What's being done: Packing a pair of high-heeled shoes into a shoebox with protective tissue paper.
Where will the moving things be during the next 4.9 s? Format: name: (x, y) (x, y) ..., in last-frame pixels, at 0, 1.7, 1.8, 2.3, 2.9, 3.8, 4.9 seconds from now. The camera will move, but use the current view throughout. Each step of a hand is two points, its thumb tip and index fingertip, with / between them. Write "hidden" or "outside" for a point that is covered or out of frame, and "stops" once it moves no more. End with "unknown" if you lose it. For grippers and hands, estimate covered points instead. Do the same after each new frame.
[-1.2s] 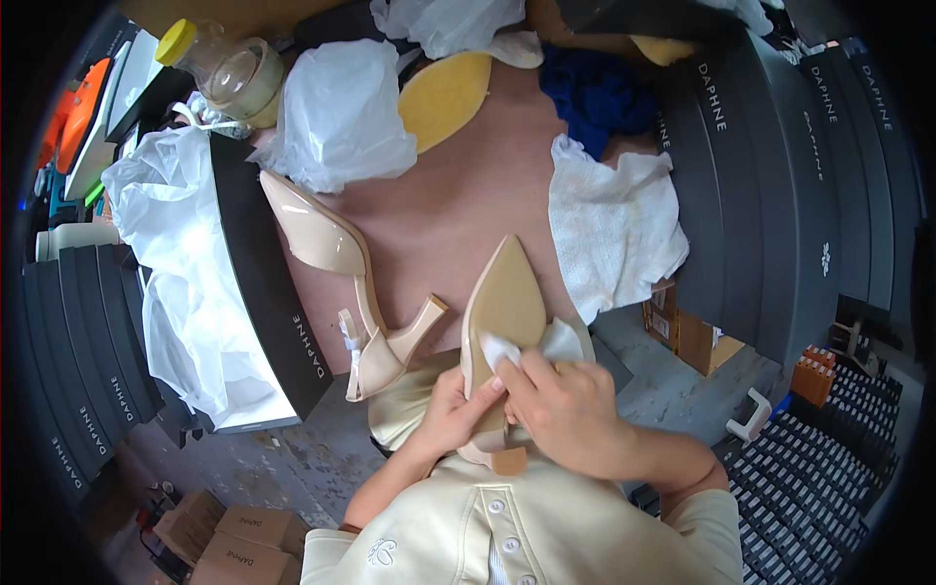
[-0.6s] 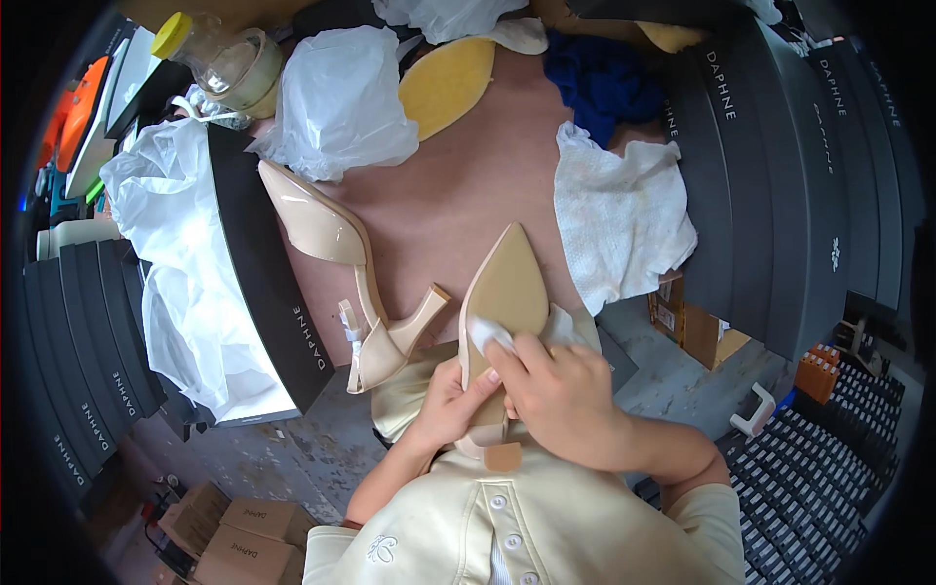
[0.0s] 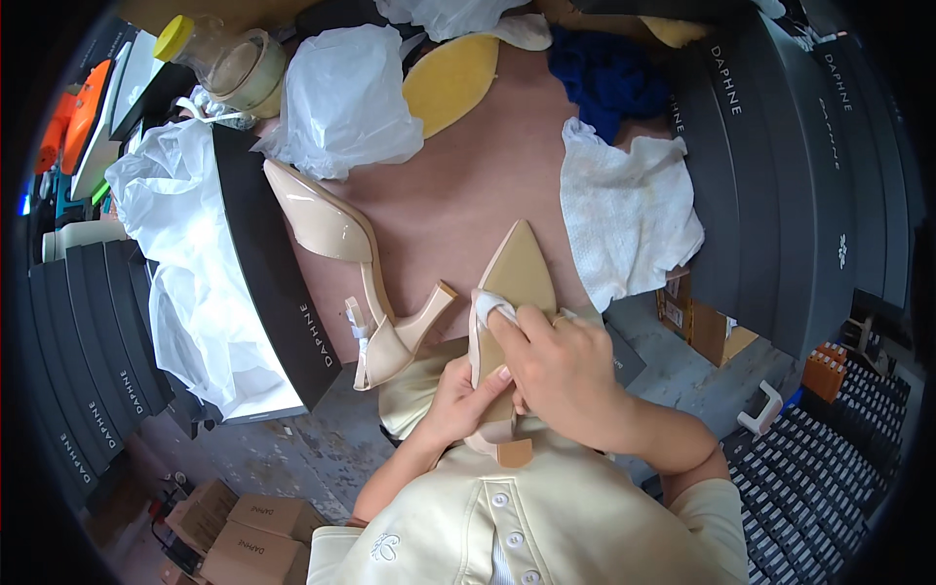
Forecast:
beige high-heeled shoe: (505, 333) (499, 332) (501, 334) (509, 329) (508, 328) (507, 347) (493, 401)
small white wiping cloth: (505, 312) (536, 311) (545, 342) (496, 333) (522, 338) (562, 333) (716, 393)
left hand: (508, 369)/(521, 372) (500, 362)/(516, 368) (501, 366)/(517, 367) (509, 368)/(522, 372) (510, 366)/(522, 374) (516, 387)/(522, 397) (498, 452)/(526, 427)
right hand: (521, 382)/(508, 343) (554, 348)/(532, 316) (543, 388)/(524, 358) (520, 380)/(503, 349) (529, 390)/(513, 351) (540, 358)/(545, 331) (765, 322)/(751, 303)

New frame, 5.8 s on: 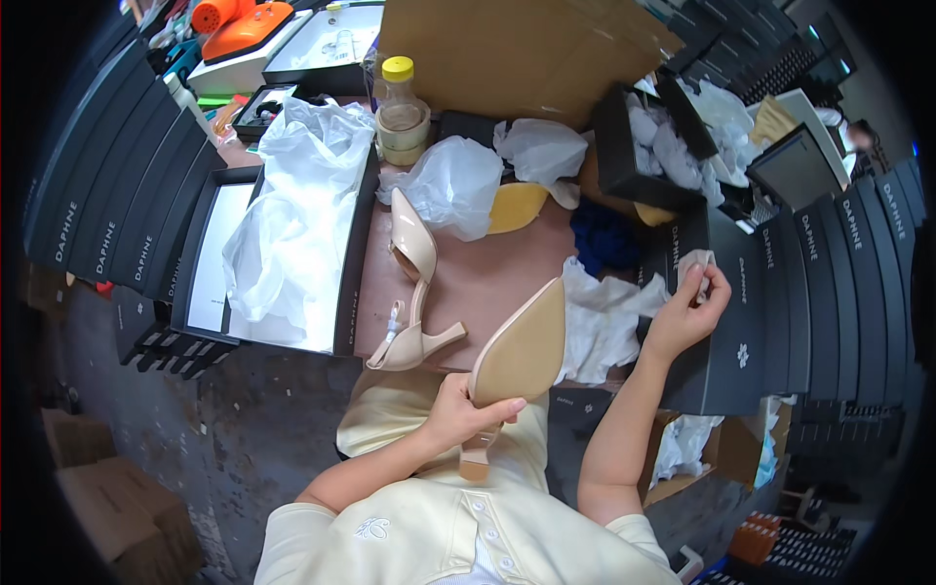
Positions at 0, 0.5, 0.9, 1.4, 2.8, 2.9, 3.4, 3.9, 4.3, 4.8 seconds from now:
beige high-heeled shoe: (509, 371) (534, 341) (563, 353) (546, 357) (543, 363) (541, 357) (573, 323) (496, 250) (492, 272) (535, 287)
beige high-heeled shoe: (417, 290) (417, 290) (417, 290) (417, 290) (419, 294) (431, 309) (431, 326) (437, 322) (402, 331) (402, 302)
small white wiping cloth: (665, 290) (605, 256) stops
left hand: (515, 399)/(521, 400) (511, 342)/(546, 367) (554, 352)/(543, 380) (514, 329)/(506, 327) (415, 338)/(422, 331) (423, 363)/(437, 340) (434, 398)/(441, 355) (445, 394)/(450, 347) (402, 375)/(435, 352) (406, 349)/(397, 292)
right hand: (700, 267)/(702, 267) (564, 371)/(571, 314) (564, 387)/(584, 336) (543, 386)/(562, 344) (566, 366)/(561, 340) (573, 357)/(563, 332) (608, 299)/(582, 286) (475, 290)/(512, 237) (497, 335)/(519, 305) (530, 384)/(537, 365)

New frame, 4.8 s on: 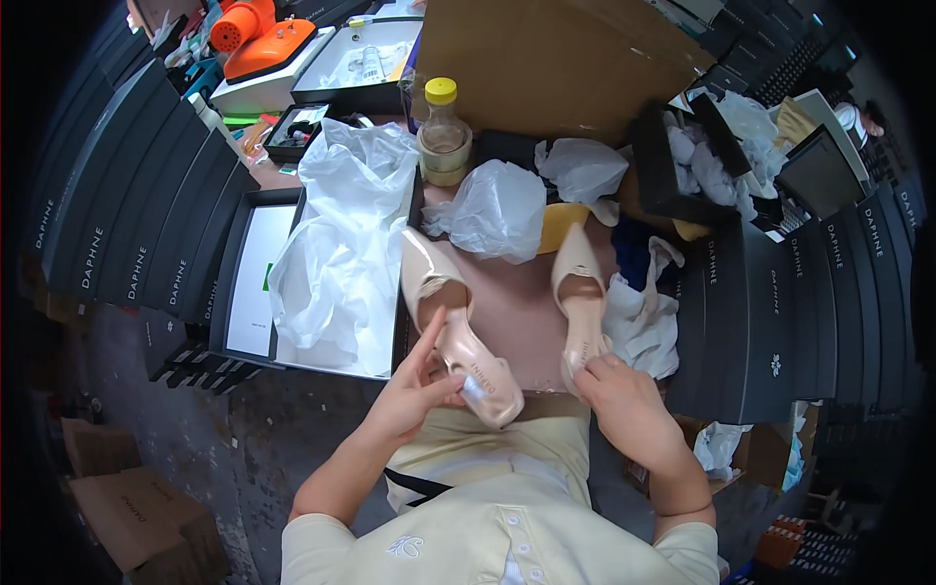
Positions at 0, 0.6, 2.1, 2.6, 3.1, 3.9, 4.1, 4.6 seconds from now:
beige high-heeled shoe: (582, 307) (554, 295) stops
beige high-heeled shoe: (456, 329) (468, 308) (479, 327) (490, 310) (513, 394) (488, 516) (474, 518) (512, 501)
thin translucent plastic wrap: (494, 211) (513, 189) (425, 206) (473, 252) (495, 309) (460, 404) (472, 425) (505, 404)
left hand: (460, 374)/(448, 318) (457, 329)/(451, 313) (396, 241)/(410, 217) (429, 287)/(450, 275) (492, 370)/(489, 347) (488, 461)/(501, 401) (468, 468)/(479, 403) (516, 446)/(518, 399)
right hand: (581, 402)/(588, 383) (552, 175)/(546, 163) (485, 402)/(491, 366) (496, 386)/(502, 348) (537, 294)/(505, 238) (503, 465)/(484, 459) (529, 539)/(568, 464) (584, 490)/(583, 462)

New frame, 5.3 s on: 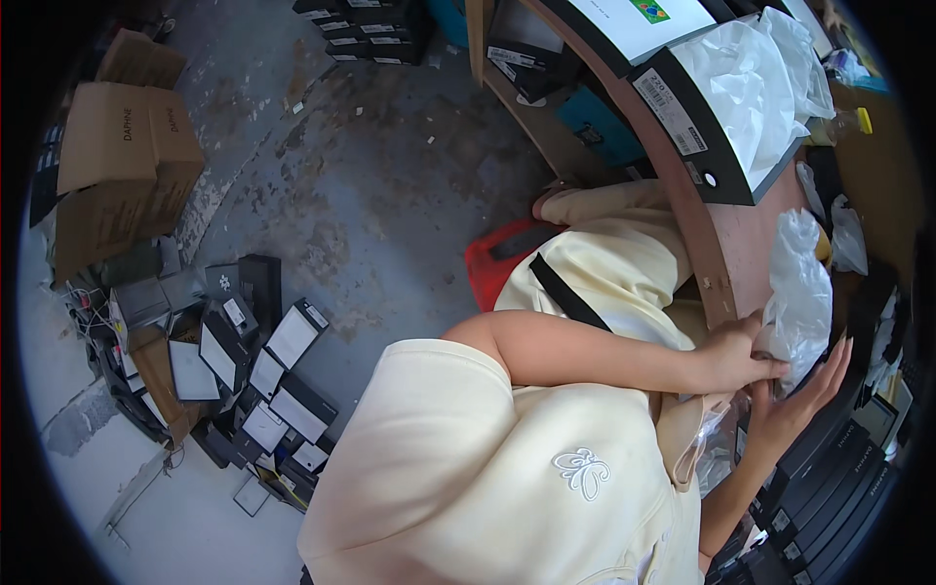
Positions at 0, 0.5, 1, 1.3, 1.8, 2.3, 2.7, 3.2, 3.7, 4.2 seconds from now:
beige high-heeled shoe: (702, 412) (732, 386) (707, 336) (716, 303) (723, 301) (716, 310) (759, 268) (797, 194) stops
thin translucent plastic wrap: (796, 300) (773, 290) (739, 249) (734, 260) (741, 261) (737, 264) (792, 239) (802, 178) stops
thin translucent plastic wrap: (847, 237) (847, 237) (847, 237) (847, 237) (847, 237) (847, 237) (847, 237) (847, 239) (851, 328) (844, 346)
left hand: (779, 368)/(774, 317) (770, 335)/(769, 308) (753, 321)/(761, 305) (729, 276)/(730, 249) (736, 284)/(742, 252) (730, 289)/(746, 251) (797, 291)/(811, 226) (752, 284)/(791, 249) (861, 315)/(874, 263) (868, 320)/(876, 182)
right hand: (787, 359)/(834, 336) (781, 346)/(823, 328) (773, 314)/(786, 277) (733, 322)/(755, 283) (747, 315)/(757, 303) (758, 295)/(787, 250) (795, 243)/(811, 227) (844, 252)/(856, 248) (826, 360)/(844, 343) (853, 396)/(860, 378)

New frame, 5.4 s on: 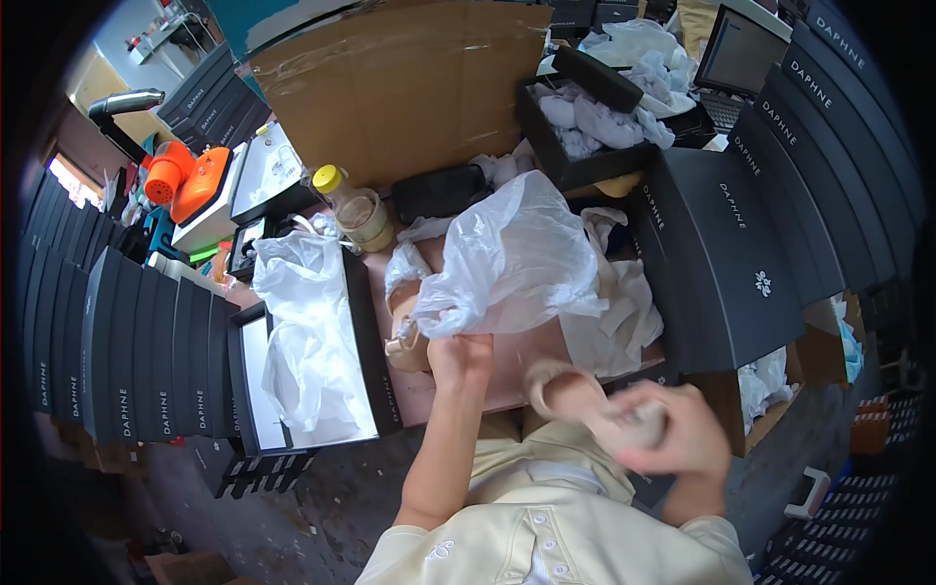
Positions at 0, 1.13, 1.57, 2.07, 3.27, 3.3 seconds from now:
beige high-heeled shoe: (597, 409) (524, 365) (519, 409) (522, 428) stops
thin translucent plastic wrap: (512, 263) (504, 306) (525, 322) (474, 355) (518, 364) (517, 362)
left hand: (444, 301)/(449, 278) (480, 362)/(498, 356) (505, 379)/(508, 359) (507, 400)/(514, 384) (515, 381)/(506, 361) (518, 379)/(509, 360)
right hand: (615, 457)/(619, 412) (521, 425)/(544, 388) (570, 315)/(547, 277) (500, 328)/(500, 311) (596, 410)/(598, 391) (590, 412)/(595, 392)

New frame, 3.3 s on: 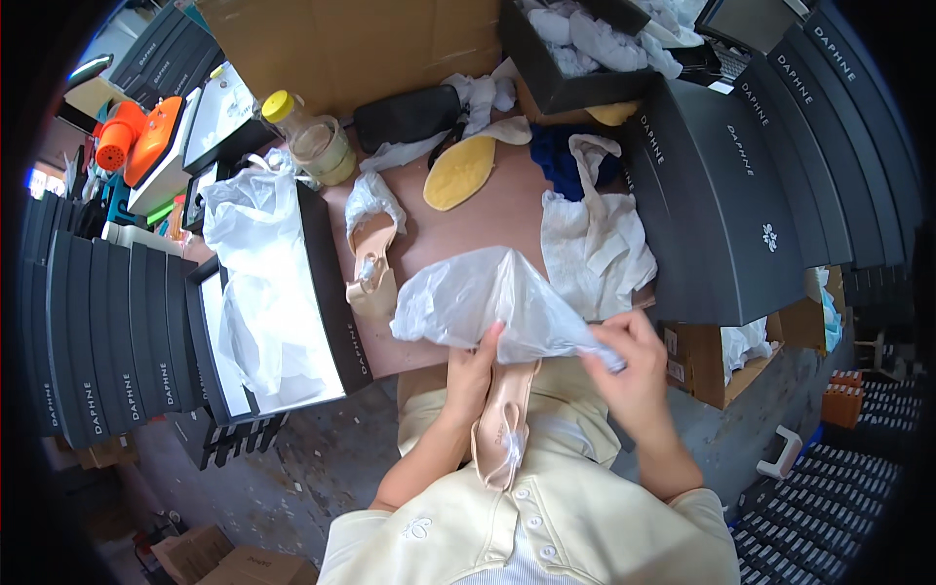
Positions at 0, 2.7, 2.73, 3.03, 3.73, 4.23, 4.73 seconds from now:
beige high-heeled shoe: (507, 383) (498, 242) (477, 245) stops
beige high-heeled shoe: (373, 247) (373, 247) (373, 247) (377, 243) (500, 285) (491, 295) (497, 269)
thin translucent plastic wrap: (497, 306) (468, 184) stops
white tissue shoe bag: (252, 215) (252, 215) (252, 215) (256, 204) (341, 287) (353, 321) (475, 275)
left hand: (499, 326)/(487, 303) (232, 215)/(201, 222) (208, 200)/(183, 220) (200, 201)/(201, 198) (270, 208)/(242, 245) (373, 269)/(378, 266) (519, 453)/(509, 449)
right hand: (580, 363)/(586, 342) (453, 224)/(438, 168) (422, 239)/(413, 171) (375, 314)/(385, 275) (634, 305)/(555, 295) (623, 337)/(571, 333) (517, 301)/(492, 271)

